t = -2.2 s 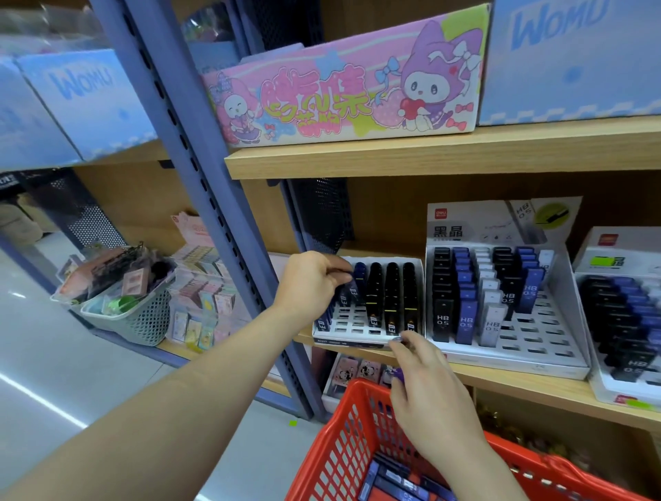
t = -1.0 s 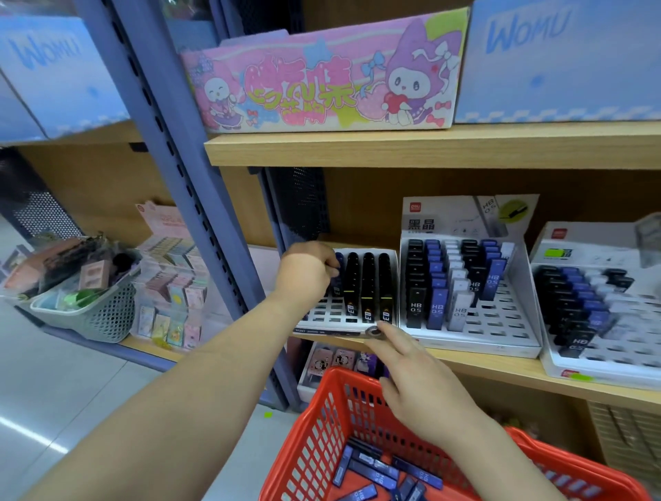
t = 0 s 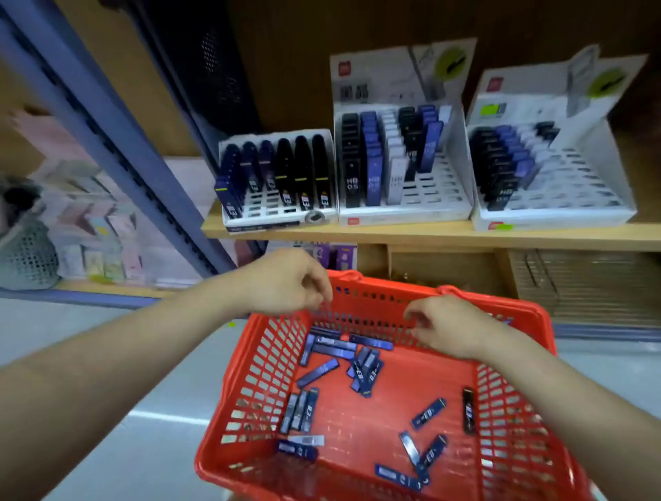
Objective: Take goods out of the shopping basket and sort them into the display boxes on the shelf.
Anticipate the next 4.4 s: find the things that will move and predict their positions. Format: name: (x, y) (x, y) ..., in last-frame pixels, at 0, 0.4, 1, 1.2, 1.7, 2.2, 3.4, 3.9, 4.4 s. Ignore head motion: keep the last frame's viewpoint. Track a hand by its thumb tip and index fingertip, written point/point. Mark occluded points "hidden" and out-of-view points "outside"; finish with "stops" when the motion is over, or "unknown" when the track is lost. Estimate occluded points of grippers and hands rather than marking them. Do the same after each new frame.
bunch of blue lead cases: hidden hidden hidden hidden hidden hidden (401, 324) (404, 282) (398, 234)
left hand: (320, 298)/(331, 302) (303, 424)/(301, 396) (334, 382)/(348, 355) (326, 377)/(342, 331) (343, 397)/(331, 364) (327, 386)/(336, 365) (411, 287)/(409, 290) (392, 214)/(398, 217) (364, 152)/(402, 158)
right hand: (413, 332)/(404, 321) (460, 457)/(424, 401) (401, 394)/(417, 380) (379, 373)/(406, 363) (388, 401)/(401, 371) (406, 400)/(412, 381) (394, 300)/(380, 304) (394, 251)/(355, 247) (357, 238)/(363, 221)

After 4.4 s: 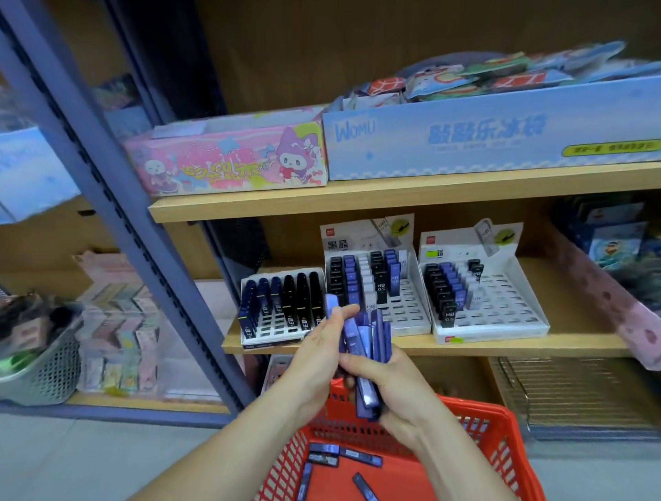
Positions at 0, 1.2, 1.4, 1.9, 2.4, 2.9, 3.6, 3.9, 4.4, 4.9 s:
bunch of blue lead cases: (364, 356) (382, 321) (413, 318) (482, 303) (475, 310) (456, 312) (458, 310) (452, 315) (416, 309) (383, 330)
blue HB lead case: hidden (341, 308) (363, 306) (396, 270) (397, 283) stops
dark blue E3 lead case: hidden hidden hidden hidden hidden hidden (418, 288) (418, 286) (380, 300) (262, 284)
left hand: (339, 304)/(364, 304) (319, 273)/(325, 280) (343, 294)/(343, 285) (387, 253)/(388, 243) (400, 272)/(400, 265) (432, 259)/(437, 263) (402, 267)/(407, 256) (403, 271)/(415, 262) (370, 286)/(366, 281) (252, 268)/(254, 262)
right hand: (337, 360)/(341, 348) (356, 326)/(350, 315) (382, 318)/(395, 310) (463, 284)/(466, 291) (457, 293)/(454, 293) (441, 304)/(428, 291) (437, 291)/(433, 295) (433, 298)/(422, 295) (384, 311)/(398, 300) (362, 315)/(363, 313)

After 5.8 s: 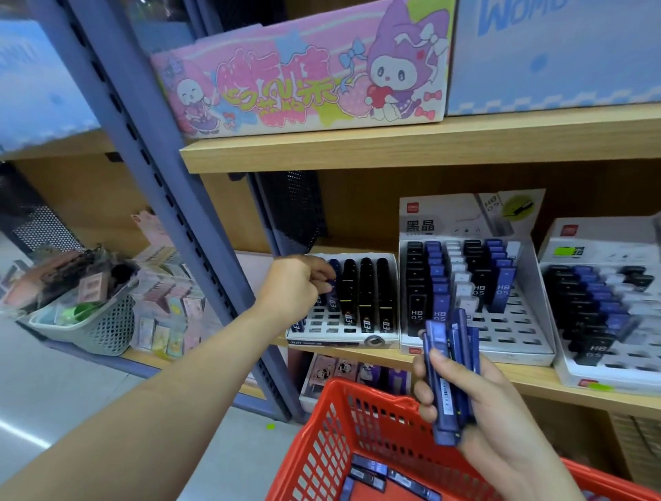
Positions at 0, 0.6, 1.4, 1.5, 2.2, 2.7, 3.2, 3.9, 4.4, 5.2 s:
bunch of blue lead cases: (450, 372) (416, 370) (515, 369) (544, 368) (659, 386) (654, 388) (646, 385) outside (660, 390) (625, 392)
blue HB lead case: hidden (397, 341) (444, 321) (453, 298) (514, 299) (509, 300) hidden hidden hidden hidden
blue HB lead case: hidden hidden hidden hidden hidden hidden (616, 381) (537, 289) (523, 304) (513, 308)
left hand: (321, 284)/(331, 273) (387, 282)/(389, 294) (417, 289)/(429, 270) (427, 265)/(434, 252) (528, 270)/(504, 267) (512, 269)/(508, 267) (551, 300)/(612, 274) (497, 251)/(509, 240) (510, 284)/(519, 265) (508, 284)/(511, 274)
right hand: (428, 366)/(414, 343) (383, 354)/(387, 343) (478, 332)/(479, 335) (518, 330)/(521, 335) (630, 351)/(639, 345) (623, 351)/(626, 347) (627, 352)/(587, 332) (655, 334)/(619, 355) (659, 348)/(627, 357) (626, 345)/(590, 331)

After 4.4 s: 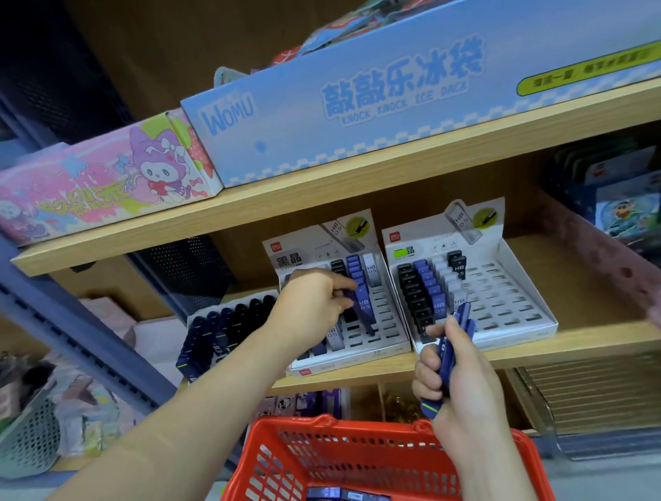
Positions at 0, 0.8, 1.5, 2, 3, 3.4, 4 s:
bunch of blue lead cases: (449, 351) (431, 360) (409, 366) (418, 342) (303, 384) (301, 385) (289, 390)
dark blue E3 lead case: hidden hidden (395, 356) (372, 330) (179, 344) (198, 353) (210, 348)
blue HB lead case: hidden hidden hidden (421, 321) (296, 371) (296, 372) (282, 380)
left hand: (349, 295)/(356, 277) (356, 294)/(363, 283) (393, 311)/(392, 317) (348, 329)/(346, 331) (162, 328)/(162, 323) (199, 333)/(204, 324) (189, 341)/(208, 328)
right hand: (444, 318)/(426, 332) (423, 323)/(405, 318) (396, 325)/(370, 338) (384, 322)/(386, 326) (282, 364)/(270, 380) (280, 364)/(269, 375) (267, 374)/(252, 364)

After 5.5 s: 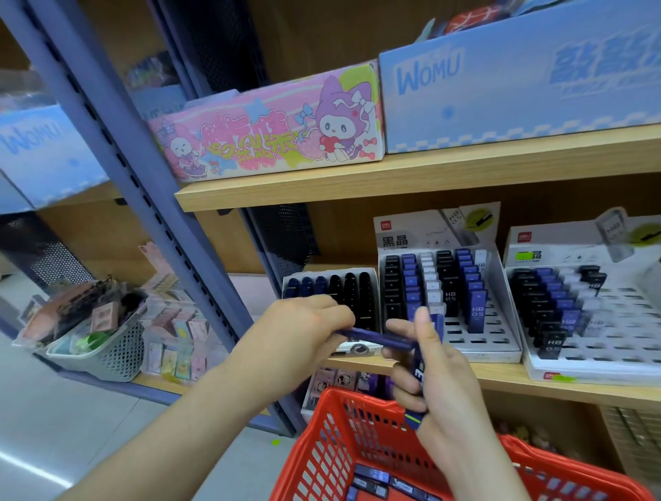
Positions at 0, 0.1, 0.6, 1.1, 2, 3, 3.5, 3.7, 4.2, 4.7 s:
bunch of blue lead cases: (423, 362) (429, 354) (410, 347) (424, 368) (452, 357) (587, 351) hidden hidden hidden hidden
blue HB lead case: (377, 338) (372, 339) (347, 333) (293, 302) (383, 290) (487, 321) (483, 317) stops
dark blue E3 lead case: hidden hidden hidden hidden hidden (568, 341) (541, 321) (510, 314) (465, 320) (415, 341)
dark blue E3 lead case: hidden hidden hidden hidden hidden (606, 360) (585, 350) (555, 348) (539, 328) (479, 345)
left hand: (346, 332)/(346, 331) (341, 323)/(344, 325) (327, 309)/(332, 304) (281, 285)/(284, 276) (366, 266)/(374, 254) (482, 301)/(493, 293) (507, 304)/(516, 305) (482, 312)/(495, 312) (437, 299)/(445, 294) (399, 322)/(406, 323)
right hand: (412, 312)/(386, 323) (386, 329)/(384, 329) (365, 341)/(373, 332) (412, 331)/(397, 317) (439, 331)/(416, 325) (568, 327)/(560, 318) (549, 317)/(535, 299) (527, 314)/(512, 299) (490, 314)/(473, 313) (431, 340)/(423, 337)

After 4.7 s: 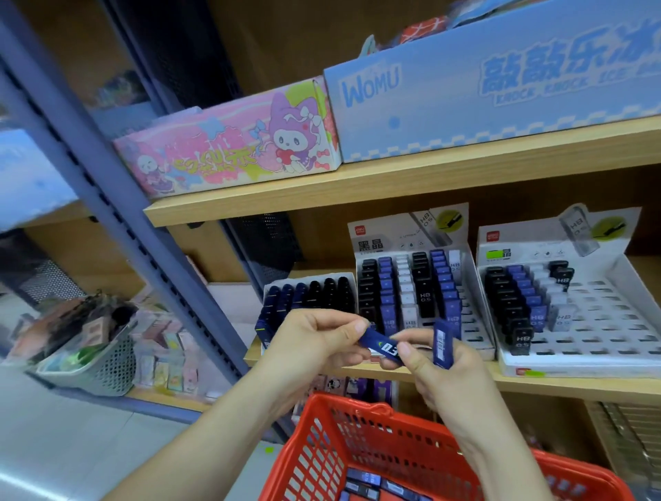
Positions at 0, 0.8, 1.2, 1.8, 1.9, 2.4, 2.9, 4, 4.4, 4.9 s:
dark blue E3 lead case: (381, 344) (287, 319) (298, 324) (298, 323) (299, 323) hidden hidden hidden hidden hidden
dark blue E3 lead case: (443, 345) (387, 364) (388, 365) (367, 355) (378, 356) (374, 347) (375, 350) (442, 286) (485, 274) (433, 267)
left hand: (364, 326)/(372, 327) (276, 309)/(282, 298) (290, 315)/(301, 307) (289, 308)/(298, 304) (291, 304)/(300, 294) (358, 311)/(373, 305) (359, 322)/(368, 314) (425, 267)/(432, 253) (479, 249)/(495, 239) (421, 244)/(423, 235)
right hand: (398, 343)/(389, 340) (384, 344)/(356, 345) (384, 345)/(357, 345) (361, 362)/(356, 348) (360, 363)/(365, 345) (367, 341)/(364, 329) (374, 341)/(342, 344) (543, 339)/(540, 326) (539, 346)/(539, 320) (536, 333)/(533, 313)

